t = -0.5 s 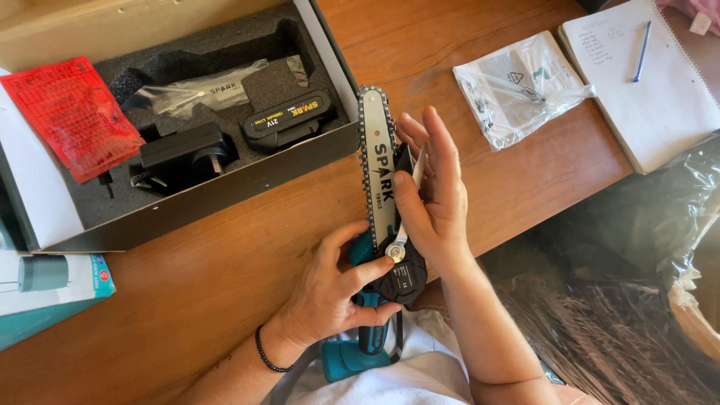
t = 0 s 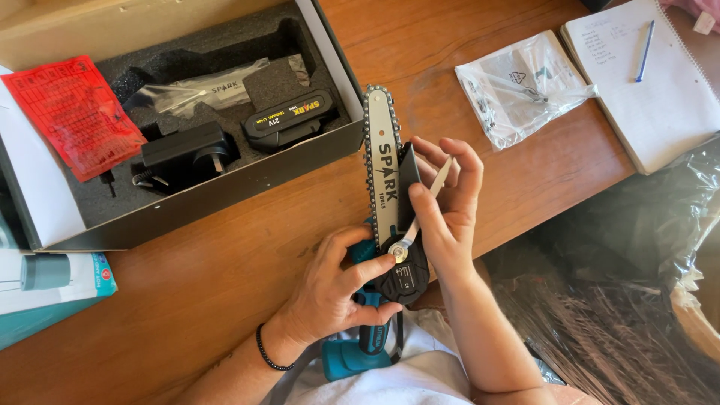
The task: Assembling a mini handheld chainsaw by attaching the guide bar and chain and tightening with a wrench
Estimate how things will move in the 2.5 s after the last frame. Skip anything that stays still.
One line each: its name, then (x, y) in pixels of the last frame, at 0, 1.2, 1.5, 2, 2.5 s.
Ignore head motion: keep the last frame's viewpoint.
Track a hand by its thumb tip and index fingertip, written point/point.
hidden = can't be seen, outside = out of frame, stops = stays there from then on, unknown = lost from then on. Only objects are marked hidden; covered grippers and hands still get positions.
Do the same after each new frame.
silver wrench: (424, 206) (436, 269) (426, 282) stops
left hand: (401, 302)/(391, 257) (402, 299)/(393, 243) (402, 299)/(393, 241) (404, 300)/(391, 236) (405, 300)/(387, 232)
right hand: (419, 188)/(444, 146) (470, 291)/(476, 279) (447, 314)/(457, 306) (443, 328)/(454, 321) (450, 331)/(463, 325)

